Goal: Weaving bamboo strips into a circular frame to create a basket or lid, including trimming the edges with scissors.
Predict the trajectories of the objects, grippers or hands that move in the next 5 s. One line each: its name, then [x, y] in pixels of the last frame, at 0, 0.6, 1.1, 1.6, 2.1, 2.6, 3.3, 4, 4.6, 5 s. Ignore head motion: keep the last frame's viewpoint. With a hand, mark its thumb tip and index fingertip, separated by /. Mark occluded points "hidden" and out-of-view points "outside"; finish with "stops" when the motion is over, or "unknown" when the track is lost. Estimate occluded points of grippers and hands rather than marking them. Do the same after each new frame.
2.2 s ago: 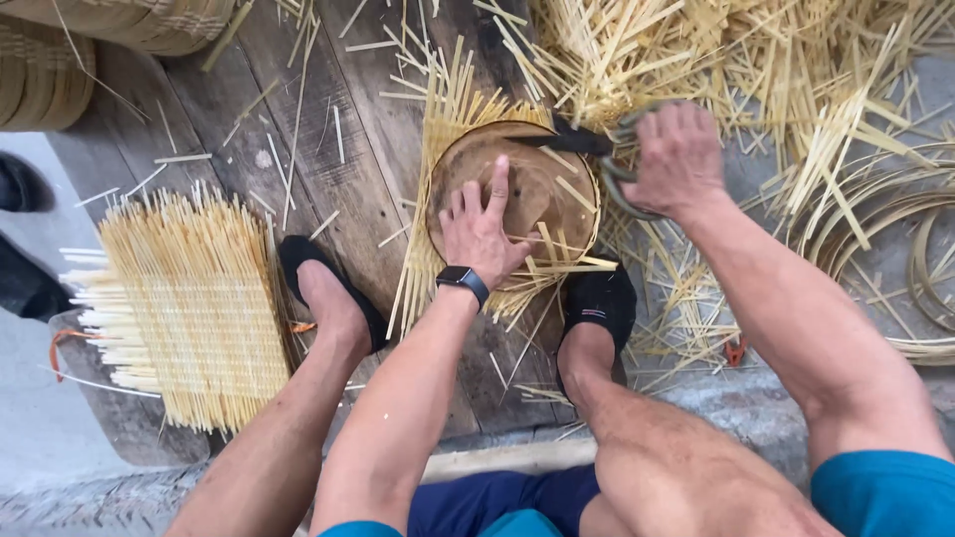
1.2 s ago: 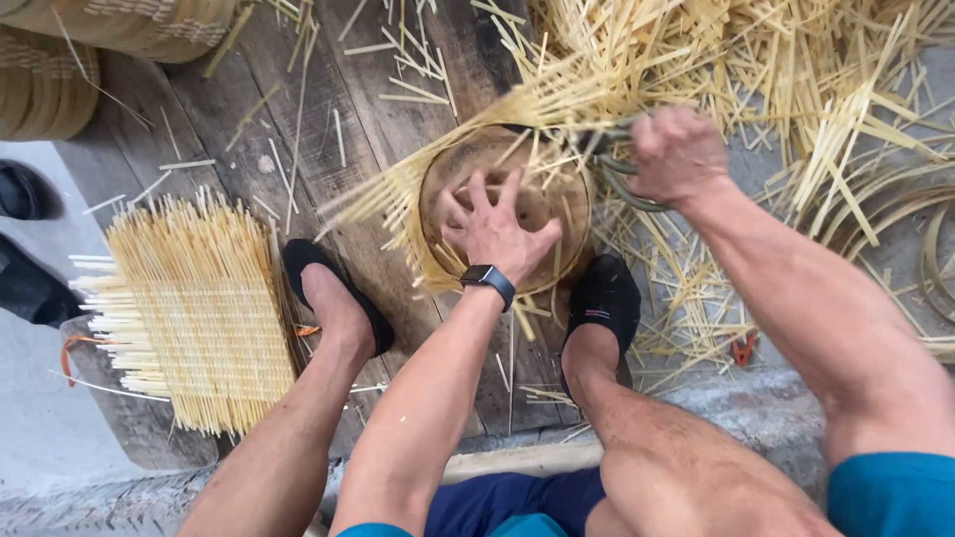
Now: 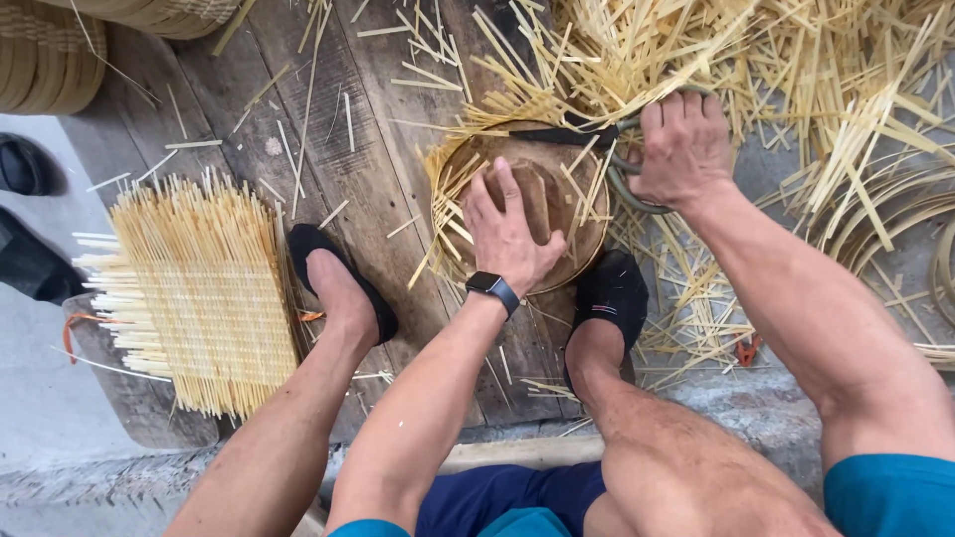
large scissors with grey-green handles: [612, 139] [635, 152] [643, 148] [641, 149] [636, 148] [606, 137] [625, 153] [792, 88] [783, 98] [783, 98]
round wooden mould with block handle: [522, 206] [513, 207] [515, 204] [515, 200] [521, 205] [521, 205] [511, 214] [518, 224] stops
round woven bamboo tray with rim: [519, 206] [513, 207] [515, 204] [515, 200] [521, 205] [521, 205] [511, 214] [518, 224] stops
left hand: [556, 238]/[495, 159] [526, 257]/[532, 162] [539, 248]/[503, 165] [572, 229]/[500, 158] [561, 245]/[529, 179] [546, 264]/[538, 189] [522, 284]/[534, 236] [530, 191]/[514, 137] [574, 150]/[547, 143] [441, 140]/[439, 153]
right hand: [639, 138]/[668, 122] [669, 156]/[690, 160] [666, 158]/[695, 146] [655, 157]/[698, 145] [648, 150]/[689, 139] [645, 150]/[672, 121] [656, 168]/[675, 157] [746, 128]/[789, 127] [598, 221]/[607, 222] [593, 233]/[611, 217]

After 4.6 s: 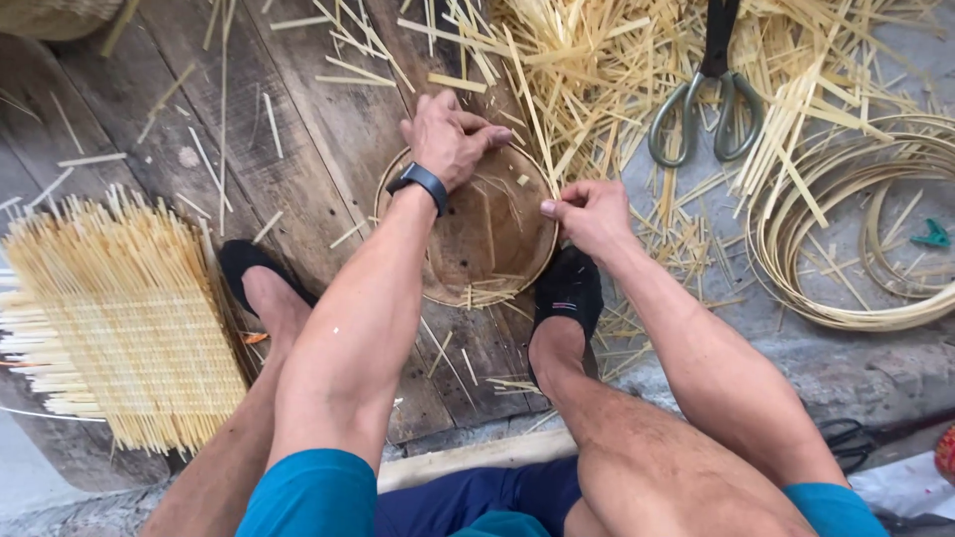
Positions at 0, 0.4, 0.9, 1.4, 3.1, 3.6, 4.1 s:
round wooden mould with block handle: [469, 221] [462, 218] [470, 220] [472, 181] [456, 217] [468, 272] [398, 209]
round woven bamboo tray with rim: [469, 221] [463, 217] [472, 218] [475, 177] hidden hidden hidden
left hand: [513, 135]/[486, 129] [377, 134]/[377, 147] [391, 192]/[381, 193] [421, 243]/[427, 241] unknown
right hand: [545, 206]/[554, 205] [540, 218]/[558, 201] [547, 215]/[556, 204] [542, 224]/[538, 225] [440, 254]/[466, 227] [464, 280]/[441, 302] [417, 273]/[409, 251]

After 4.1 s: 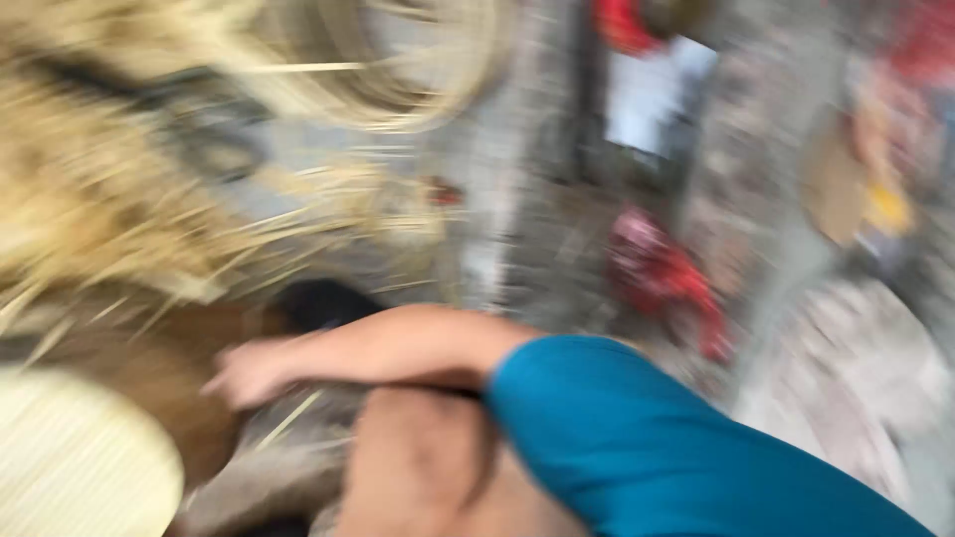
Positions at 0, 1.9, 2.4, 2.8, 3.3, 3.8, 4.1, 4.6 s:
round wooden mould with block handle: [149, 380] outside outside outside hidden hidden hidden hidden
square woven bamboo mat: outside outside outside outside [18, 430] outside outside outside
right hand: [237, 396]/[215, 389] [235, 355]/[233, 355] [221, 349]/[221, 346] [202, 341]/[204, 341] [130, 298]/[122, 287] [110, 363]/[59, 327] [100, 347]/[57, 301] [466, 138]/[467, 122]

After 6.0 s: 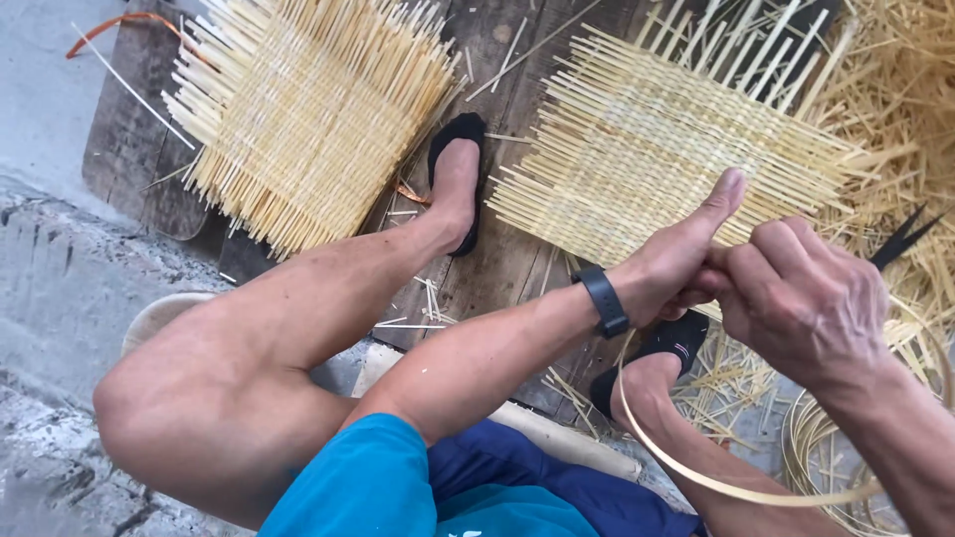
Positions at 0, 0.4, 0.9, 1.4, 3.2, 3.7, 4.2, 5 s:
square woven bamboo mat: [671, 161] [671, 161] [671, 161] [671, 161] [676, 166] [684, 172] [658, 180] [665, 202]
thin bamboo hoop: [783, 380] [768, 245] [740, 207] [679, 161] [671, 169] [674, 178] [654, 186] [666, 209]
left hand: [730, 177]/[693, 273] [699, 127]/[720, 166] [669, 87]/[665, 120] [588, 108]/[590, 104] [635, 112]/[624, 95] [721, 77]/[710, 72] [698, 99]/[682, 110] [661, 93]/[657, 75]
right hand: [714, 266]/[743, 275] [909, 175]/[886, 167] [916, 195]/[866, 226] [770, 193]/[784, 174] [653, 221]/[720, 149] [627, 224]/[652, 169] [729, 104]/[717, 116] [674, 88]/[681, 107]

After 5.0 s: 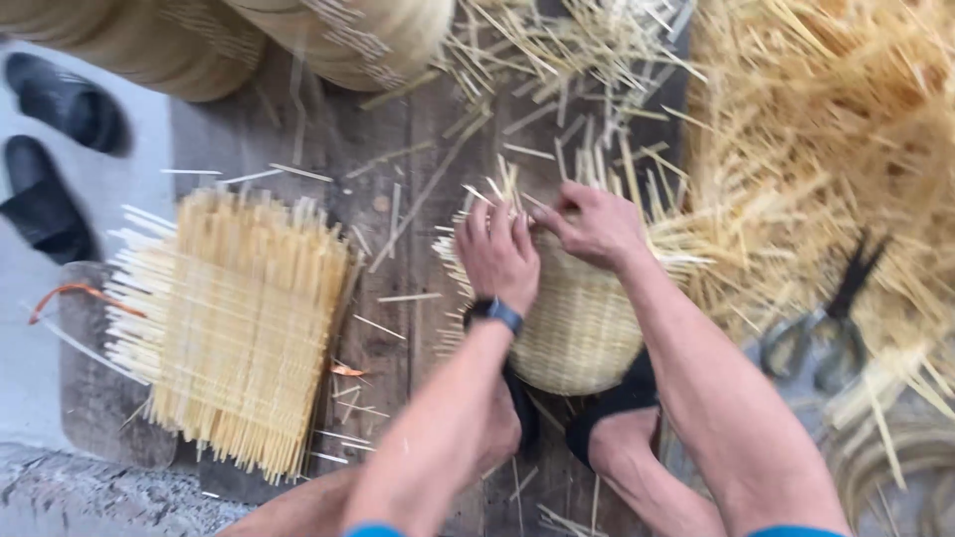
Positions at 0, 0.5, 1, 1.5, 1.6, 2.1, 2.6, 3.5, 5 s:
large scissors with grey-green handles: [833, 313] [833, 313] [833, 313] [820, 285] [818, 296] [817, 317] [692, 334] [684, 263] [696, 271]
round wooden mould with block handle: hidden hidden hidden [578, 287] [582, 301] [599, 278] [577, 278] [588, 281] [581, 292]
square woven bamboo mat: [575, 298] [571, 301] [605, 250] [589, 276] [591, 292] [609, 269] [583, 272] [584, 278] [577, 285]
thin bamboo hoop: [579, 303] [571, 301] [605, 251] [578, 287] [582, 301] [599, 278] [577, 278] [588, 281] [581, 292]
left hand: [529, 206]/[520, 191] [516, 209]/[514, 230] [614, 222]/[560, 198] [551, 347]/[567, 333] [563, 334]/[572, 287] [622, 330]/[622, 246] [611, 311]/[590, 236] [608, 323]/[609, 245] [595, 353]/[612, 293]
right hand: [543, 194]/[562, 201] [534, 210]/[566, 219] outside/[953, 376] [787, 339]/[817, 332] [787, 341]/[825, 334] [777, 364]/[789, 348] [677, 364]/[717, 343] [698, 289]/[732, 291] [710, 284]/[737, 285]

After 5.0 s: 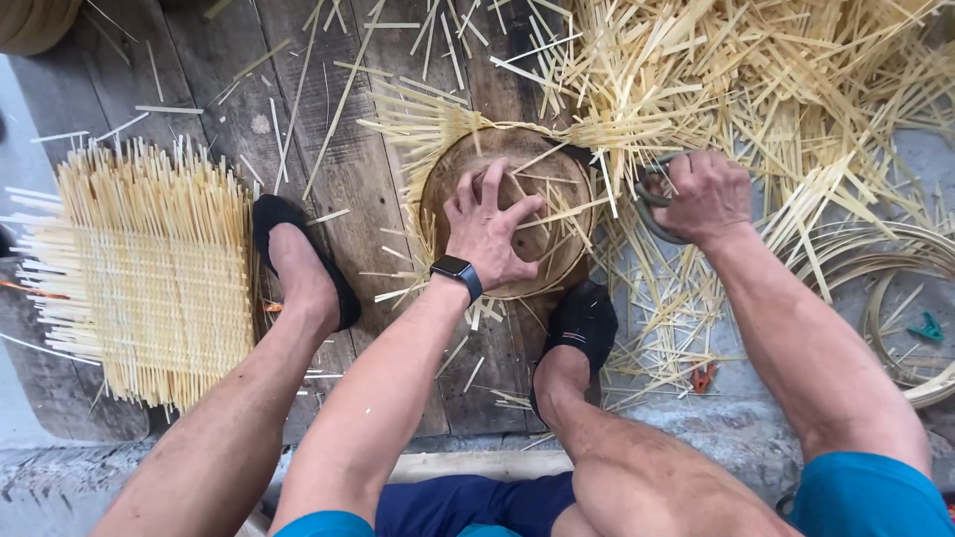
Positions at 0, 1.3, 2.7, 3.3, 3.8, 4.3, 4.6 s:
large scissors with grey-green handles: [634, 167] [635, 165] [618, 161] [608, 169] [617, 174] [713, 117] [776, 293]
square woven bamboo mat: [501, 204] [517, 203] [509, 202] [507, 211] [505, 213] [508, 214] [521, 210]
left hand: [530, 272]/[538, 206] [529, 262]/[542, 161] [559, 237]/[531, 178] [526, 269]/[534, 214] [498, 283]/[529, 235] [520, 280]/[531, 225] [542, 235]/[496, 187]
right hand: [651, 179]/[679, 175] [659, 180]/[680, 174] [626, 171]/[664, 148] [648, 170]/[662, 157] [652, 184]/[667, 178] [694, 140]/[699, 159] [756, 314]/[776, 315]

